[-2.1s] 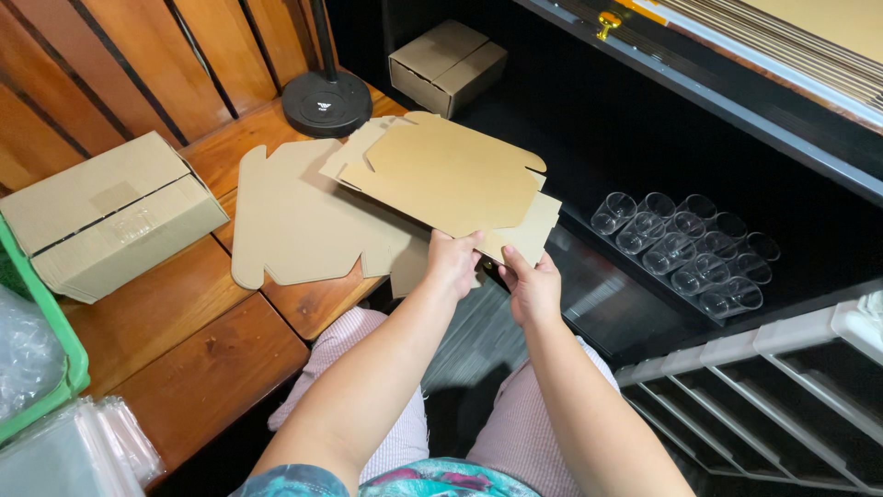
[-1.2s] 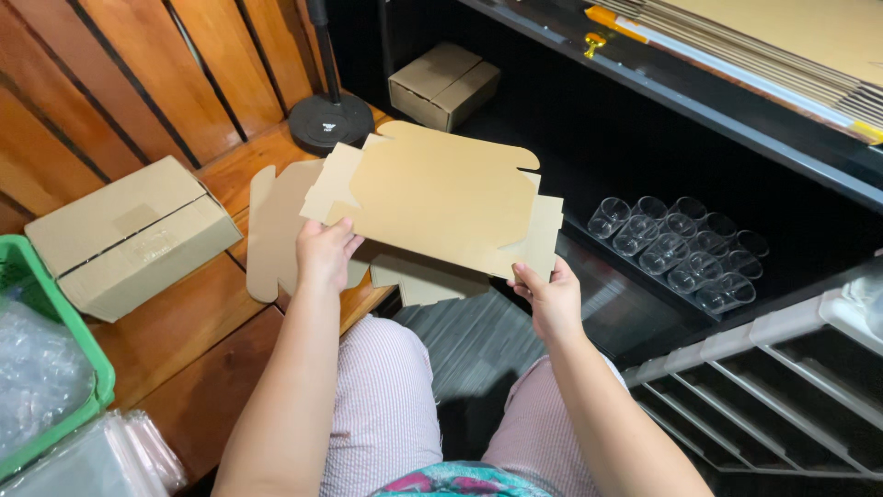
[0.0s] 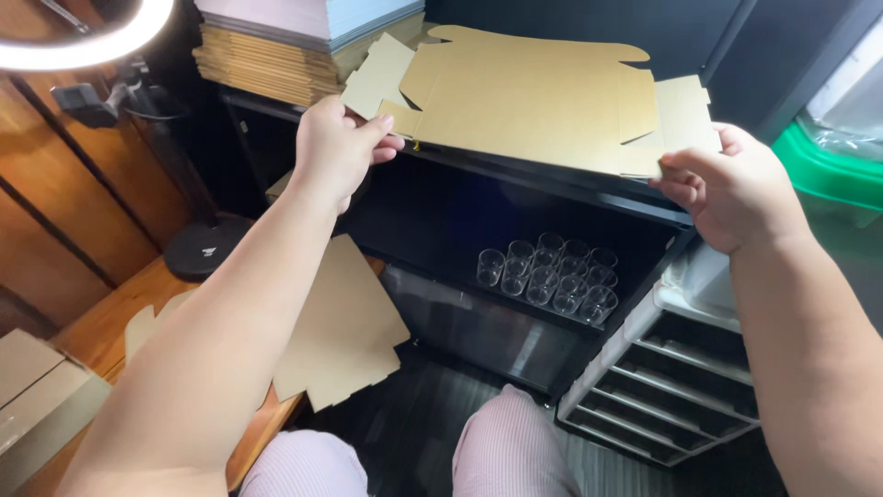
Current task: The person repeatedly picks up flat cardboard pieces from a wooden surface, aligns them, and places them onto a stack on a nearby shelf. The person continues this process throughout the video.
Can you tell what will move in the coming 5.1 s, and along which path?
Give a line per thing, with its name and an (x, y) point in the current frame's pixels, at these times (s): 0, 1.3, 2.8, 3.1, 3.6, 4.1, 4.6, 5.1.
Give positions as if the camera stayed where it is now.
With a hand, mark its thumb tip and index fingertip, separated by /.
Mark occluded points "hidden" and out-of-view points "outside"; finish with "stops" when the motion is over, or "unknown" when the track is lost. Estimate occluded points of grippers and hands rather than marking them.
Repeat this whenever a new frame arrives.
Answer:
left hand: (387, 115)/(382, 117) (418, 77)/(407, 85) (346, 207)/(317, 197) (249, 316)/(223, 303) (208, 365)/(189, 354) (199, 402)/(172, 394) (256, 407)/(230, 380) (262, 407)/(234, 380)
right hand: (665, 156)/(677, 136) (629, 124)/(672, 88) (604, 141)/(635, 100) (668, 160)/(705, 132) (672, 143)/(675, 152) (511, 221)/(517, 204) (382, 356)/(375, 343) (355, 398)/(350, 356)

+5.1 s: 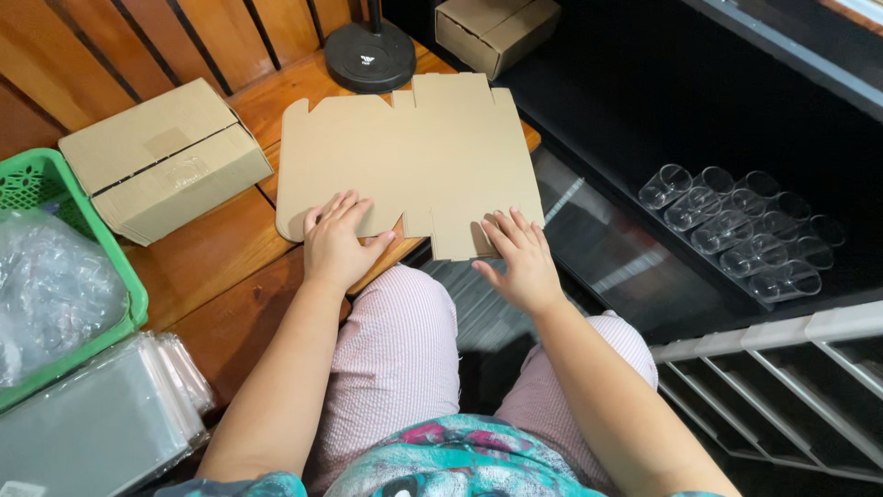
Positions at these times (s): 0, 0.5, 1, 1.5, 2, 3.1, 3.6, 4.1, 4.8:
flat die-cut cardboard box blank: (411, 163) (411, 163) (411, 163) (411, 163) (413, 165) (410, 151) (411, 161) (414, 161) (475, 141)
left hand: (390, 237)/(372, 203) (389, 237)/(369, 204) (391, 238)/(371, 208) (392, 237)/(372, 210) (390, 237)/(372, 211) (384, 215)/(393, 241) (321, 192)/(322, 192) (338, 194)/(320, 182) (455, 171)/(446, 178)
right hand: (473, 265)/(482, 223) (472, 263)/(474, 232) (470, 264)/(472, 235) (469, 260)/(469, 238) (471, 254)/(471, 238) (501, 223)/(495, 218) (476, 251)/(478, 242) (523, 226)/(543, 215) (529, 225)/(548, 210)

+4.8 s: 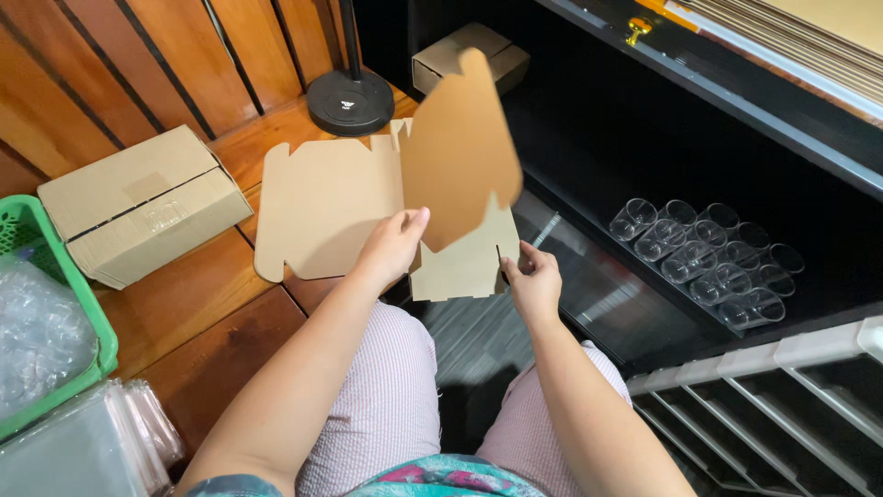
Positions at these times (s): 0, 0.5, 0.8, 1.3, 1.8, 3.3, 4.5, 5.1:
flat die-cut cardboard box blank: (453, 179) (468, 200) (469, 193) (471, 210) (455, 231) (517, 108) outside outside
left hand: (431, 211)/(424, 216) (428, 217)/(411, 218) (426, 211)/(419, 206) (415, 214)/(418, 196) (387, 216)/(404, 199) (396, 164)/(359, 115) outside outside
right hand: (505, 259)/(524, 244) (511, 258)/(520, 256) (514, 256)/(520, 251) (587, 226)/(545, 229) (577, 205)/(580, 167) (630, 202)/(673, 138) outside outside

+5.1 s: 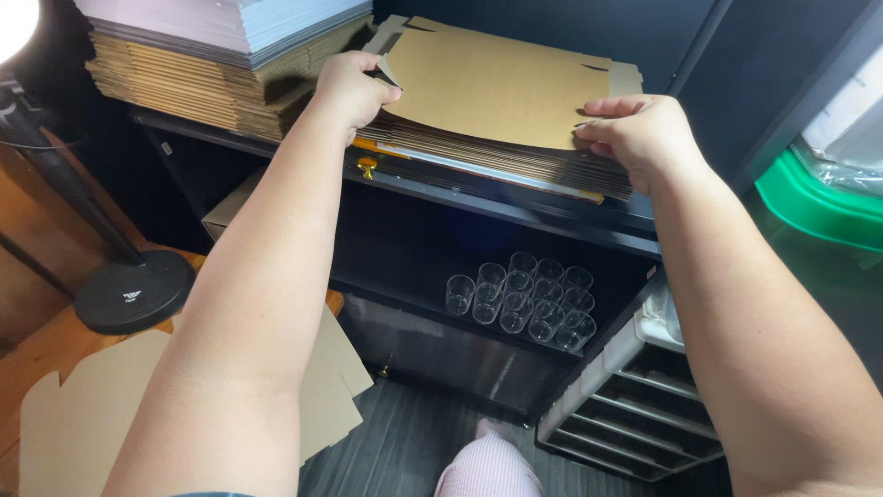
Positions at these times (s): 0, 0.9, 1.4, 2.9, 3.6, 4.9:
flat die-cut cardboard box blank: (497, 86) (496, 107) (496, 106) (477, 169) stops
left hand: (397, 95)/(387, 63) (407, 108)/(382, 97) (406, 113)/(378, 99) (185, 472)/(162, 457) (206, 480)/(171, 452) (204, 479)/(171, 453)
right hand: (575, 130)/(584, 109) (569, 147)/(602, 107) (568, 149)/(590, 122) (336, 403)/(337, 392) (290, 479)/(284, 432) (290, 478)/(283, 436)

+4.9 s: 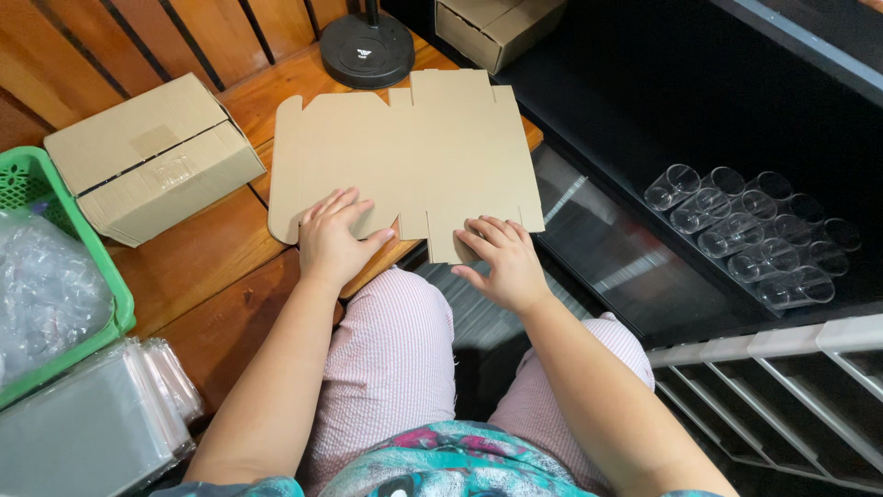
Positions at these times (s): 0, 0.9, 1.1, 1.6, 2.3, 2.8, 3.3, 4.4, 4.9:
flat die-cut cardboard box blank: (407, 163) (407, 162) (408, 160) (412, 162) (428, 159) (474, 145) (515, 131) (496, 134) (475, 127)
left hand: (391, 236)/(372, 203) (391, 238)/(372, 205) (390, 241)/(375, 206) (340, 203)/(314, 190) (324, 185)/(317, 170) (461, 153)/(465, 135) (496, 179)/(464, 187) (496, 187)/(482, 165) (505, 197)/(486, 173)
right hand: (453, 270)/(458, 234) (459, 257)/(458, 236) (462, 251)/(464, 238) (495, 232)/(492, 227) (467, 256)/(469, 234) (501, 238)/(491, 233) (505, 234)/(498, 236) (570, 214)/(602, 201) (540, 218)/(579, 196)

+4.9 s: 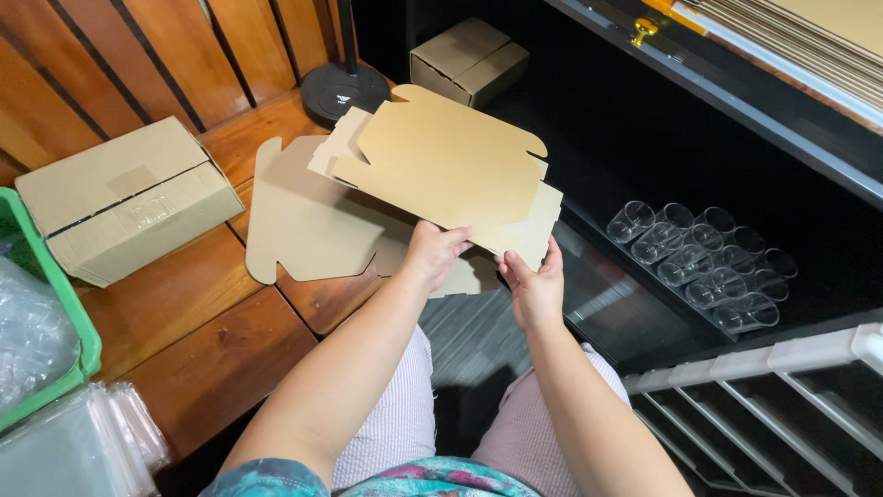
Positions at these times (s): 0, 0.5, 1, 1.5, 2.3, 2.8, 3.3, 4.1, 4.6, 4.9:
flat die-cut cardboard box blank: (444, 168) (448, 182) (439, 184) (473, 172) outside outside outside outside outside outside
left hand: (476, 232)/(458, 209) (411, 202)/(391, 194) (368, 203)/(350, 197) (355, 203)/(347, 197) outside outside outside outside outside (660, 15)/outside
right hand: (508, 251)/(544, 230) (515, 254)/(554, 233) (514, 258)/(540, 236) (582, 253)/(613, 216) outside outside outside outside outside outside

